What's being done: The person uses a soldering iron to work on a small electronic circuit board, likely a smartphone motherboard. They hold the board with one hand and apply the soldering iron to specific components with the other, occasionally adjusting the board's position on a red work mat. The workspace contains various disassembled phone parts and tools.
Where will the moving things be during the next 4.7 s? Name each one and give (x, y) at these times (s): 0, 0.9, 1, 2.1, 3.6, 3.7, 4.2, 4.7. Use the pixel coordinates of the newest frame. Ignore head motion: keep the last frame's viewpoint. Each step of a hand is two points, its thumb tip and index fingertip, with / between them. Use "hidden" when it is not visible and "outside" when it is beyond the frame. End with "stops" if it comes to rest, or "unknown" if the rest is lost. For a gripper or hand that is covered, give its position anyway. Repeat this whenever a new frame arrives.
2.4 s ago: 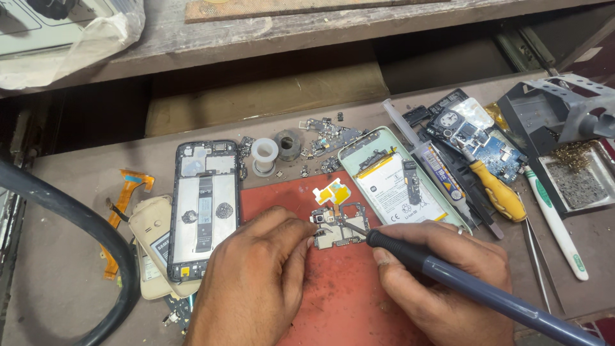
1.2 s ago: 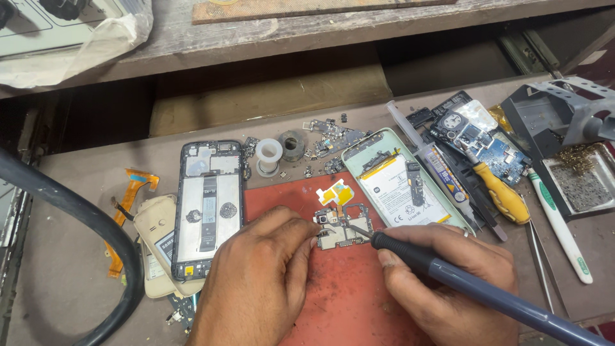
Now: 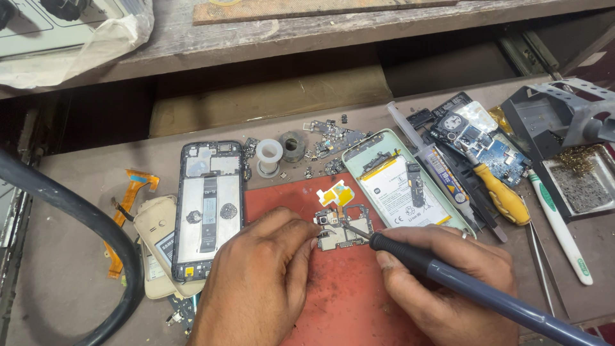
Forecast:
blue and black soldering iron: (461, 285) (461, 286) (461, 284) (481, 282) (498, 281) (498, 280) (511, 276) (524, 281)
small phone motherboard: (343, 229) (344, 229) (344, 228) (346, 228) (359, 227) (360, 227) (370, 224) (410, 238)
curved metal tweezers: (321, 235) (322, 235) (322, 234) (326, 233) (350, 216) (352, 216) (361, 215) (349, 218)
left hand: (305, 248)/(313, 233) (306, 248)/(314, 232) (307, 247)/(314, 232) (312, 246)/(317, 231) (331, 239)/(341, 214) (334, 238)/(344, 212) (343, 235)/(354, 210) (338, 226)/(344, 216)
right hand: (384, 258)/(388, 234) (384, 260)/(387, 233) (384, 259)/(388, 232) (411, 251)/(420, 224) (429, 244)/(438, 216) (429, 245)/(438, 217) (452, 239)/(464, 216) (467, 242)/(479, 218)

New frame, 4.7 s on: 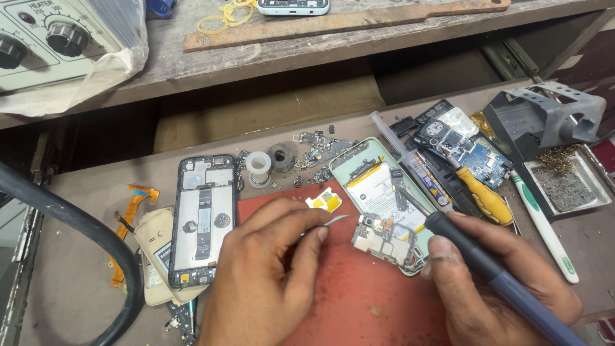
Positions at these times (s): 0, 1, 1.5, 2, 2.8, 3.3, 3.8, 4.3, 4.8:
blue and black soldering iron: (497, 279) (520, 280) (517, 280) (495, 275) (465, 276) (438, 273) (432, 274) (438, 275) (441, 282)
small phone motherboard: (384, 240) (357, 237) (343, 236) (332, 239) stops
curved metal tweezers: (329, 223) (320, 227) (316, 228) (313, 228) (299, 216) (288, 221) (285, 241) (283, 211) (338, 159)
left hand: (318, 231)/(324, 221) (360, 270)/(386, 240) (316, 257)/(318, 229) (303, 262)/(304, 222) (304, 244)/(297, 203) (276, 240)/(288, 210) (286, 248)/(282, 223) (274, 226)/(270, 198) (334, 169)/(328, 138)
right hand: (442, 242)/(455, 219) (465, 239)/(476, 220) (458, 238)/(468, 217) (436, 238)/(447, 213) (406, 255)/(414, 228) (379, 252)/(384, 226) (376, 252)/(382, 225) (384, 252)/(392, 226) (376, 248)/(382, 223)

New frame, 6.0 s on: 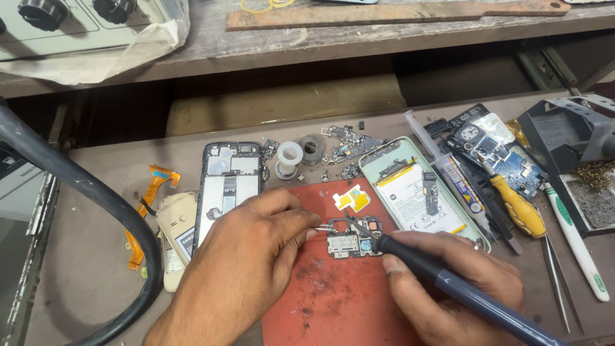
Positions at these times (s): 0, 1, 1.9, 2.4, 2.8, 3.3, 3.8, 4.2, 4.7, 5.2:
blue and black soldering iron: (458, 288) (441, 290) (441, 290) (441, 289) (445, 289) (436, 289) stops
left hand: (306, 237)/(316, 220) (299, 241)/(308, 229) stops
right hand: (394, 265)/(400, 237) (373, 269)/(382, 241) (374, 268)/(380, 240) (374, 268)/(381, 240) (375, 266)/(383, 238) (372, 268)/(377, 239) stops

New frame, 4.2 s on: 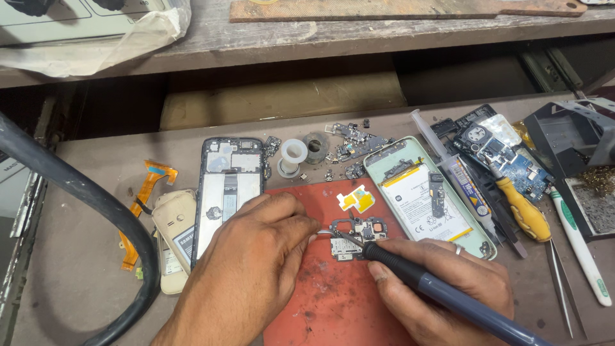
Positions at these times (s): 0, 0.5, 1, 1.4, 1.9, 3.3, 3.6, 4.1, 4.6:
blue and black soldering iron: (445, 294) (445, 296) (444, 296) (464, 292) (459, 294) (459, 294) (461, 294) (452, 295) (452, 295)
right hand: (377, 269)/(384, 241) (377, 270)/(384, 242) (377, 270)/(383, 242) (395, 266)/(404, 240) (392, 268)/(398, 244) stops

